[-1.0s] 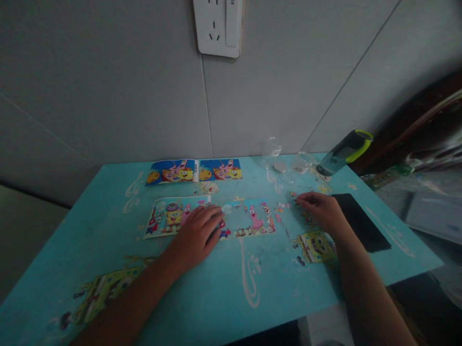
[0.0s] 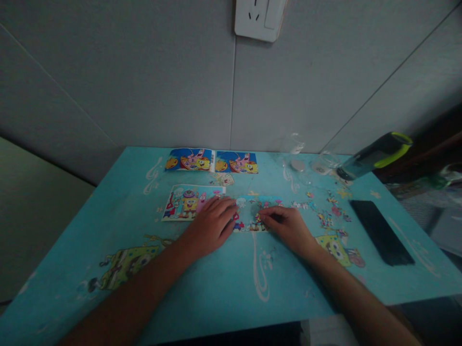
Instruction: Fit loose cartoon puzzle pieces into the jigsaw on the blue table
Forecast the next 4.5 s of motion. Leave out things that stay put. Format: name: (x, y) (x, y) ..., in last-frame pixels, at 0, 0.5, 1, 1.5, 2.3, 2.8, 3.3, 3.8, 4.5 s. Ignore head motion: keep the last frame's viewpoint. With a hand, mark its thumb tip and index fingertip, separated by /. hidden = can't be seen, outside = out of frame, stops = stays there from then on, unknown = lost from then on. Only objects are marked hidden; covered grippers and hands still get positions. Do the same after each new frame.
small cartoon puzzle piece: (258, 216) (256, 218) (256, 217) (257, 218) (258, 217) (260, 222) (261, 223) (283, 205) (294, 217)
right hand: (262, 217)/(257, 216) (261, 218)/(257, 219) (260, 219)/(255, 216) (261, 219)/(256, 217) (261, 219)/(256, 217) (262, 224)/(260, 223) (266, 227)/(261, 224) (287, 212)/(282, 210) (301, 219)/(295, 217)

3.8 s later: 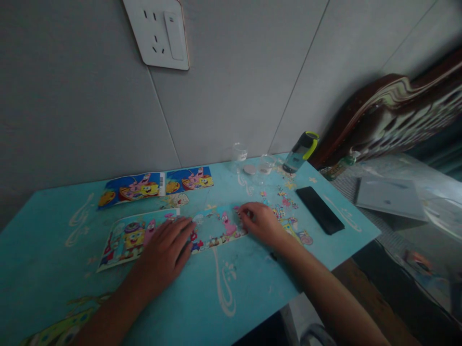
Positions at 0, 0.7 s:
small cartoon puzzle piece: (239, 210) (253, 218)
right hand: (244, 216)/(239, 215) (258, 219)/(254, 218)

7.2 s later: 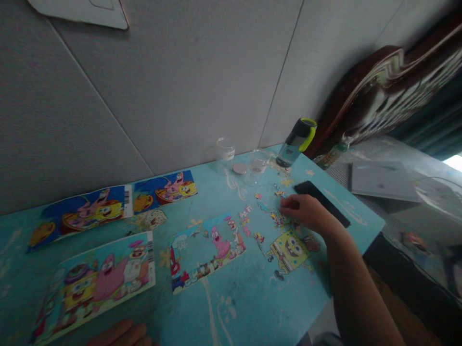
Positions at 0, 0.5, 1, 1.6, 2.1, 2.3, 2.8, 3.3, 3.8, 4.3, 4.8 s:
small blue-purple puzzle piece: (281, 207) (280, 210) (277, 209) (276, 209) (191, 240) stops
right hand: (282, 210)/(283, 208) (282, 214)/(283, 215) (280, 214)/(279, 212) (280, 211)/(279, 207) (194, 240)/(197, 245) (192, 235)/(194, 240) (205, 248)/(189, 248) (204, 253)/(191, 247) (203, 255)/(192, 247) (198, 251)/(194, 245) (201, 252)/(190, 244)

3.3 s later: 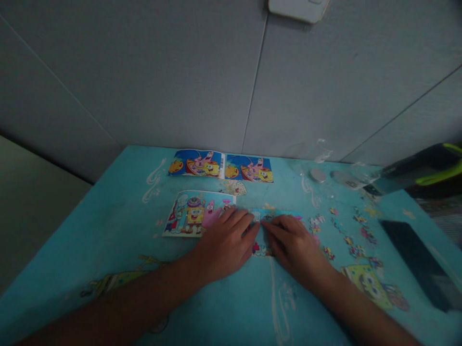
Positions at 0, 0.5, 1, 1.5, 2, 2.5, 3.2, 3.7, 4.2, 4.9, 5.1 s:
right hand: (272, 236)/(260, 225) (270, 237)/(261, 226) (268, 232)/(263, 224) (269, 234)/(260, 221) (269, 233)/(261, 222) (261, 263)/(250, 260) (257, 264)/(252, 263) (255, 266)/(252, 265) (254, 272)/(251, 269) stops

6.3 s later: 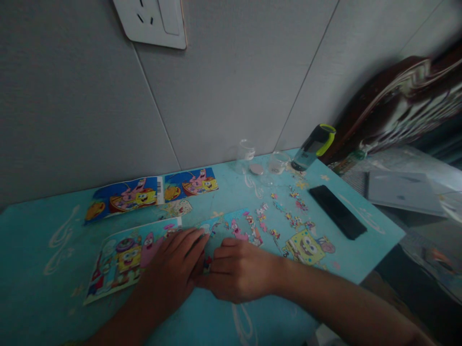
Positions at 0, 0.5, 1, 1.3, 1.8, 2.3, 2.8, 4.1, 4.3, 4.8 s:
right hand: (206, 285)/(203, 281) (223, 263)/(214, 257) (305, 195)/(301, 192) (295, 196)/(296, 195) (302, 194)/(301, 193) (295, 199)/(293, 196) (288, 202)/(284, 197) (226, 232)/(220, 229) (237, 234)/(229, 233) (280, 225)/(271, 222)

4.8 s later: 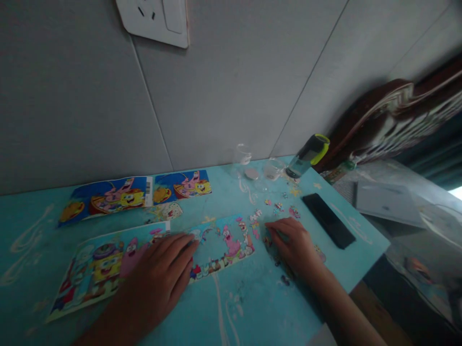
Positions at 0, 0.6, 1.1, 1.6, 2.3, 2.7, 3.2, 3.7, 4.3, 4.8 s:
small multicolored puzzle piece: hidden hidden hidden hidden hidden (287, 196) (284, 200) (212, 230) (210, 235) (202, 244)
right hand: (273, 232)/(264, 229) (289, 204)/(281, 200) (292, 208)/(285, 206) (294, 208)/(287, 205) (289, 216)/(278, 210) (290, 201)/(286, 195) (284, 200)/(285, 198) (214, 232)/(210, 229) (214, 238)/(209, 233) (207, 248)/(201, 245)

